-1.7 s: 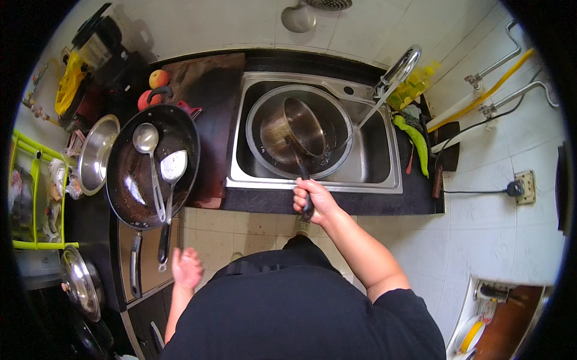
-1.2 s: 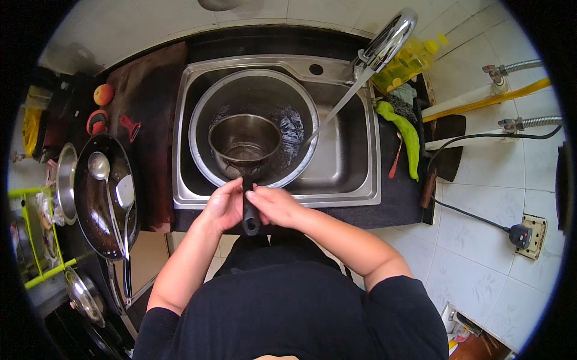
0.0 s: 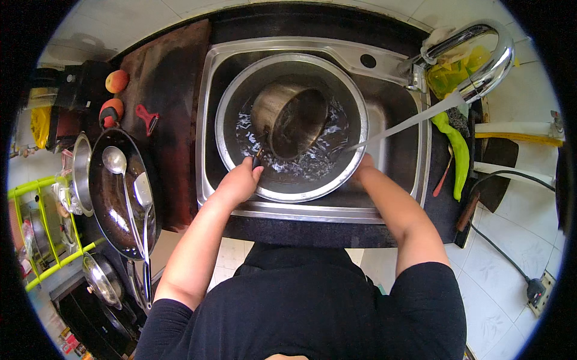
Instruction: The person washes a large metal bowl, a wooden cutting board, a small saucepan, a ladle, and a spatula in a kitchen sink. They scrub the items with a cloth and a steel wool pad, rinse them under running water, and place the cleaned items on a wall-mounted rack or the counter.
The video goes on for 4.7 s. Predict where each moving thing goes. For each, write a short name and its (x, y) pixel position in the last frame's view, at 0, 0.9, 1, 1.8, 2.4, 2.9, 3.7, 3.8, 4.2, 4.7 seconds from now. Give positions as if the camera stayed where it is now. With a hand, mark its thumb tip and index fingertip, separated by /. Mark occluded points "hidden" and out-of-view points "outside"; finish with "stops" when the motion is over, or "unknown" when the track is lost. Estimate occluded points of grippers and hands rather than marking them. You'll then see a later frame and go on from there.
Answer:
small steel saucepan with black handle: (288, 121) (288, 112) (294, 113) (295, 111) (294, 121) (291, 132) (281, 132) (281, 134) (283, 135) (287, 134)
steel wool pad: hidden hidden hidden hidden hidden hidden (278, 135) (290, 127) (283, 125) (310, 127)
left hand: (261, 168)/(251, 167) (261, 173)/(258, 157) (265, 170)/(262, 156) (269, 164)/(263, 154) (267, 179)/(278, 177) (265, 187)/(276, 188) (265, 192)/(275, 192) (264, 193)/(273, 193) (273, 197)/(274, 196) (266, 192)/(267, 190)
right hand: (349, 164)/(353, 158) (308, 124)/(302, 111) (307, 135)/(303, 121) (283, 141)/(280, 131) (306, 142)/(304, 136) (306, 143)/(303, 136) (286, 138)/(284, 134) (293, 135)/(291, 132) (285, 113)/(271, 119) (301, 148)/(302, 138)

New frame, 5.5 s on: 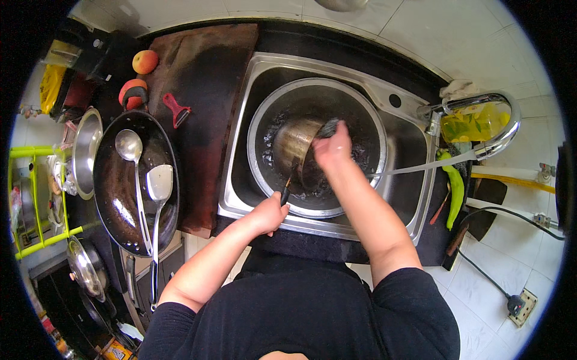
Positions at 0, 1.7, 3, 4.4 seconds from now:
small steel saucepan with black handle: (302, 147) (310, 149) (301, 151) (334, 144)
steel wool pad: (329, 129) (348, 136) (334, 146) hidden
left hand: (288, 206)/(281, 205) (282, 215)/(282, 196) (267, 200)/(273, 188) (256, 243)/(269, 198)
right hand: (336, 123)/(320, 119) (345, 136)/(346, 134) (333, 140)/(330, 143) (287, 199)/(276, 156)

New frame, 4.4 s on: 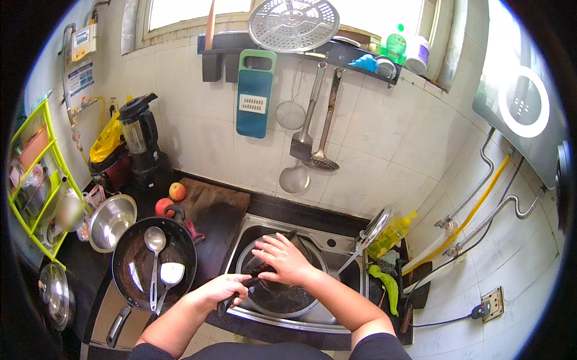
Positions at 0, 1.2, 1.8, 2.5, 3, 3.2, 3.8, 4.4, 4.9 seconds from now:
small steel saucepan with black handle: (287, 261) (356, 175) (368, 170) (352, 172) stops
steel ladle: (155, 256) (155, 256) (155, 256) (153, 255) (155, 261) (157, 267) (162, 264) (226, 249) (272, 272)
steel spatula with black handle: (168, 284) (168, 284) (168, 284) (168, 284) (168, 284) (168, 284) (158, 287) (215, 277) (261, 290)
left hand: (246, 291)/(252, 279) (243, 284)/(253, 287) (244, 295)/(252, 296) (153, 288)/(140, 284) (147, 295)/(143, 292) (145, 301)/(142, 296) (150, 294)/(155, 295) (195, 287)/(203, 287) (255, 300)/(257, 300)
right hand: (262, 273)/(259, 251) (382, 141)/(376, 150) (388, 140)/(387, 146) (284, 279)/(281, 273) (275, 303)/(272, 292) (269, 285)/(269, 275) (256, 286)/(259, 271) (290, 306)/(294, 297) (302, 294)/(306, 287)

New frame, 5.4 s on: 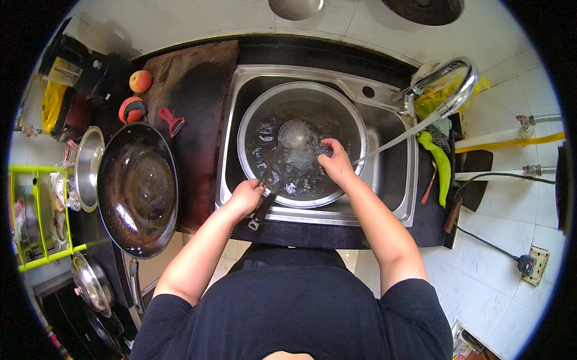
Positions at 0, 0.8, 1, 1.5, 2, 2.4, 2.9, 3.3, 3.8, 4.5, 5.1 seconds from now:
steel ladle: (287, 148) (287, 155) (291, 145) (296, 142) (289, 156) (280, 144) (285, 151) (283, 135) (281, 137) (279, 161) (304, 128)
steel spatula with black handle: (281, 175) (286, 175) (286, 178) (284, 189) (285, 178) (301, 173) stops
steel wool pad: (324, 151) (307, 145) (286, 161) (281, 174) (308, 148) (310, 166) (302, 139) (272, 151) (267, 167) (288, 135) hidden
left hand: (263, 189)/(267, 192) (275, 192)/(281, 189) (277, 185)/(282, 183) (279, 183)/(284, 186) (278, 185)/(285, 187) (268, 180)/(268, 173) (266, 199)/(257, 193) (273, 185)/(268, 185) (278, 178)/(275, 176) (266, 196)/(258, 199) (267, 193)/(255, 192)
right hand: (321, 157)/(325, 142) (310, 151)/(308, 143) (287, 164)/(287, 155) (283, 176)/(280, 167) (309, 151)/(309, 144) (312, 172)/(313, 160) (298, 144)/(303, 133) (272, 158)/(268, 152) (270, 177)/(262, 170) (285, 140)/(283, 132) (334, 161)/(335, 159)

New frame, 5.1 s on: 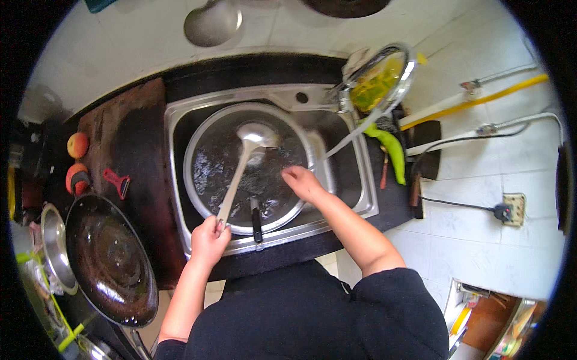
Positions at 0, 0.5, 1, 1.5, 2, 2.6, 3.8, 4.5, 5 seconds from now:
steel ladle: (245, 157) (261, 199) (425, 134) (426, 112) (360, 214) (213, 232) (257, 185) (273, 172) (269, 164)
steel wool pad: hidden hidden hidden hidden hidden hidden (252, 154) (259, 169) (255, 175)
left hand: (228, 229)/(217, 232) (224, 284)/(240, 271) (407, 170)/(410, 167) (411, 134)/(418, 133) (331, 270)/(340, 258) (226, 292)/(229, 269) (251, 228)/(264, 220) (265, 226)/(275, 216) (230, 194)/(269, 202)
right hand: (284, 176)/(284, 173) (413, 66)/(416, 67) (402, 47)/(396, 47) (402, 50)/(395, 48) (346, 124)/(343, 120) (253, 169)/(248, 154) (265, 160)/(249, 156) (270, 171)/(252, 165) (264, 176)/(251, 164)

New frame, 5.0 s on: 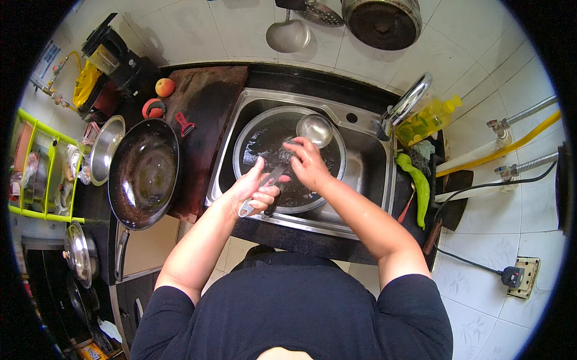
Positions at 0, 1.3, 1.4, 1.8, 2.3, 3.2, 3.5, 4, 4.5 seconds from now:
steel ladle: (298, 148) (303, 164) (306, 163) (299, 142) (294, 121) (255, 117) (246, 121) (259, 128) (262, 168)
steel wool pad: (286, 155) (327, 127) (327, 123) (311, 117) (300, 127) (308, 156) (314, 164) (317, 186) (348, 191)
left hand: (260, 158)/(287, 179) (260, 210)/(256, 200) (258, 207)/(256, 196) (286, 166)/(277, 167) (293, 150)/(288, 155) (226, 95)/(245, 86) (235, 98)/(250, 94) (264, 135)/(269, 140) (278, 189)/(272, 183)
right hand: (292, 159)/(285, 145) (322, 125)/(318, 129) (325, 121)/(315, 129) (302, 125)/(311, 104) (328, 109)/(301, 105) (296, 172)/(296, 152) (298, 178)/(300, 157) (307, 199)/(313, 178) (332, 197)/(339, 190)

